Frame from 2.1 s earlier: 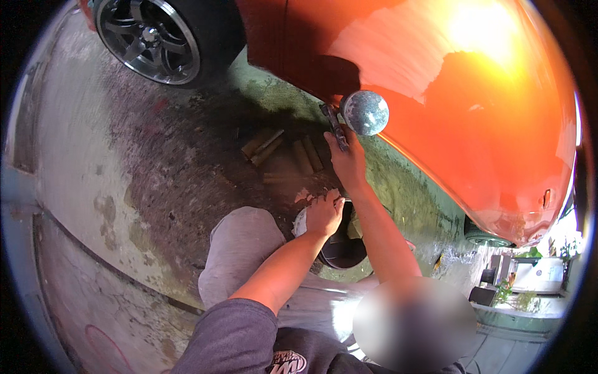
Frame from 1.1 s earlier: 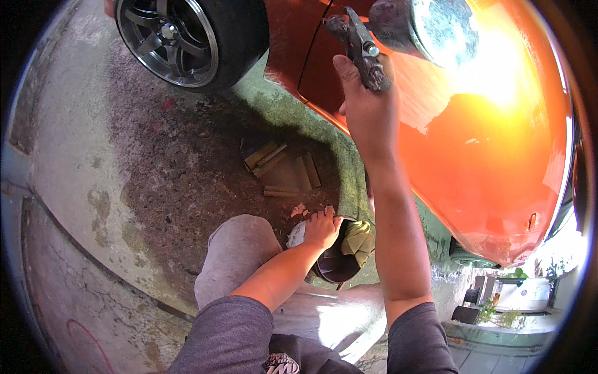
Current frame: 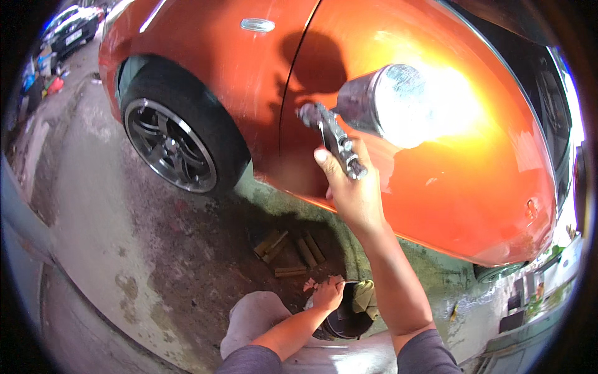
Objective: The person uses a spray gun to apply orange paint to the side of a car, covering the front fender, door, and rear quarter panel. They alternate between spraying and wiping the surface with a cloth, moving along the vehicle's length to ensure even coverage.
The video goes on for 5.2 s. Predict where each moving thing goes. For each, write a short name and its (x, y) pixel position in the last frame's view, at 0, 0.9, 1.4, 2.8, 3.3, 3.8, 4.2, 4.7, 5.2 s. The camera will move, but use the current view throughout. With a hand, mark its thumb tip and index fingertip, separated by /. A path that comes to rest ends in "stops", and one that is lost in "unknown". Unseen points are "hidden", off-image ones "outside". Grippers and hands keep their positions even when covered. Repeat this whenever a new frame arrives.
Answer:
metal spray gun with paint cup: (369, 110) (523, 257) (541, 87) (539, 100) (555, 142) (566, 163) (529, 89) (515, 76) (564, 157)
left hand: (342, 283)/(333, 280) outside/(325, 356) outside unknown
right hand: (317, 154)/(330, 154) (538, 279)/(508, 287) unknown

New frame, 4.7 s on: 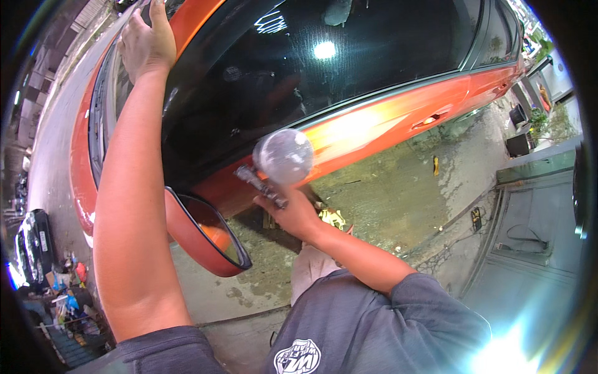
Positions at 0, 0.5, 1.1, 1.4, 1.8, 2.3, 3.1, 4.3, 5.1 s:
metal spray gun with paint cup: (277, 165) (422, 123) (478, 104) (485, 97) (492, 95) (475, 119) (465, 118) (440, 146) (436, 153)
left hand: (158, 0)/(135, 9) (158, 1)/(130, 12) (153, 5)/(129, 15) (149, 9)/(128, 17) (149, 12)/(131, 19) (149, 7)/(132, 14) (150, 3)/(135, 9) (145, 2)/(136, 1) (137, 9)/(137, 16)
right hand: (257, 199)/(266, 185) (394, 138)/(392, 136) (459, 105)/(452, 114) (468, 95)/(466, 100) (474, 90)/(469, 100) (456, 117)/(453, 124) (444, 122)/(446, 129) (424, 148)/(417, 154) (426, 149)/(418, 150)

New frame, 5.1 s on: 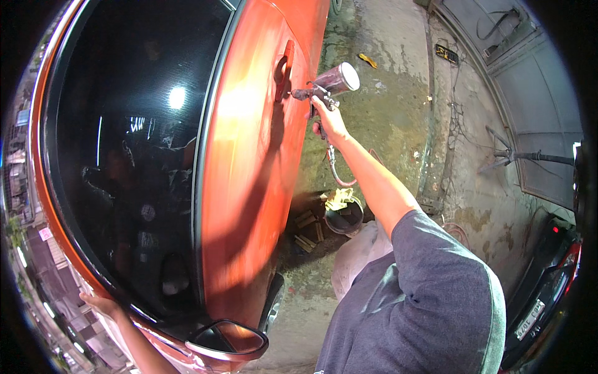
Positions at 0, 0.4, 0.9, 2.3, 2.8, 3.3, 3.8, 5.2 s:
metal spray gun with paint cup: (329, 86) (335, 84) (335, 90) (303, 34) (299, 44) (306, 39) (303, 34) (303, 43)
left hand: (78, 296)/(82, 287) (83, 296)/(84, 285) (81, 245)/(62, 235) (144, 94)/(131, 59) (146, 94)/(132, 60) (154, 77)/(149, 33) (165, 65)/(150, 28) (162, 59)/(147, 26)
right hand: (314, 99)/(312, 105) (319, 98)/(315, 101) (323, 116)/(323, 103) (308, 55)/(307, 59) (308, 68)/(311, 67) (303, 67)/(311, 66) (303, 67)/(314, 64) (302, 73)/(314, 82)

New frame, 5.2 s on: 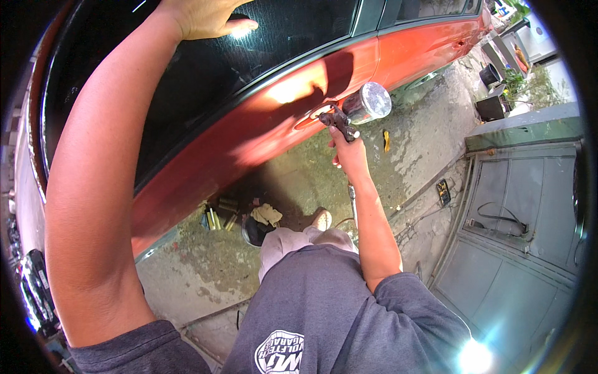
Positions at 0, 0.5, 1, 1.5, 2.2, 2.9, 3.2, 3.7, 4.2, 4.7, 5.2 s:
metal spray gun with paint cup: (358, 109) (356, 110) (349, 110) (333, 121) (329, 143) (341, 142) (365, 128) (368, 106) (368, 106) (383, 106) (381, 116)
right hand: (332, 130)/(333, 142) (331, 129)/(333, 136) (324, 134)/(330, 138) (313, 149)/(321, 150) (305, 161)/(313, 159) (313, 156)/(318, 156) (331, 141)/(335, 140) (336, 122)/(349, 120) (337, 123)/(350, 120) (357, 111)/(353, 121) (361, 125)/(357, 128)

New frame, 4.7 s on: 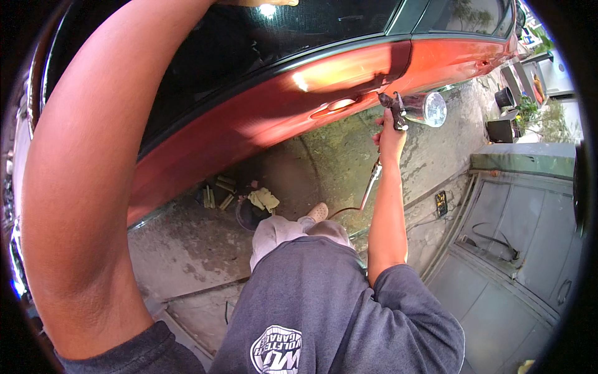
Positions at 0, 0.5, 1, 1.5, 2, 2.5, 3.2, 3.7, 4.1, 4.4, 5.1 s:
metal spray gun with paint cup: (414, 109) (408, 118) (400, 120) (381, 120) (383, 121) (424, 110) (404, 121) (404, 135) (412, 135) (406, 138) (430, 98)
right hand: (388, 109)/(381, 118) (388, 124)/(382, 126) (377, 130)/(372, 139) (363, 140)/(363, 139) (360, 139)/(362, 135) (401, 115)/(393, 121) (382, 131)/(377, 134) (381, 145)/(376, 147) (388, 143)/(386, 140) (384, 146)/(382, 145) (407, 99)/(403, 104)

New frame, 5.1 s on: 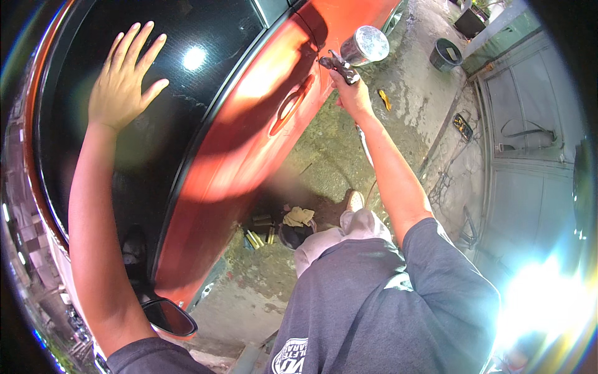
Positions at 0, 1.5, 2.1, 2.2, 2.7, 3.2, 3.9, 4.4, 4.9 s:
metal spray gun with paint cup: (355, 53) (313, 255) (278, 311) (280, 310) (274, 303) (281, 293) (276, 327) (275, 348) (269, 356)
left hand: (160, 75)/(165, 31) (297, 308)/(298, 306) (278, 296)/(274, 289) (296, 306)/(296, 296) (301, 316)/(299, 305) (258, 329)/(268, 327) (77, 265)/(74, 260) (82, 292)/(80, 291) (81, 272)/(75, 269)
right hand: (332, 73)/(336, 78) (304, 277)/(310, 258) (290, 328)/(288, 312) (292, 328)/(292, 311) (288, 321)/(289, 308) (293, 311)/(287, 297) (278, 344)/(284, 333) (268, 357)/(275, 349) (261, 363)/(265, 356)

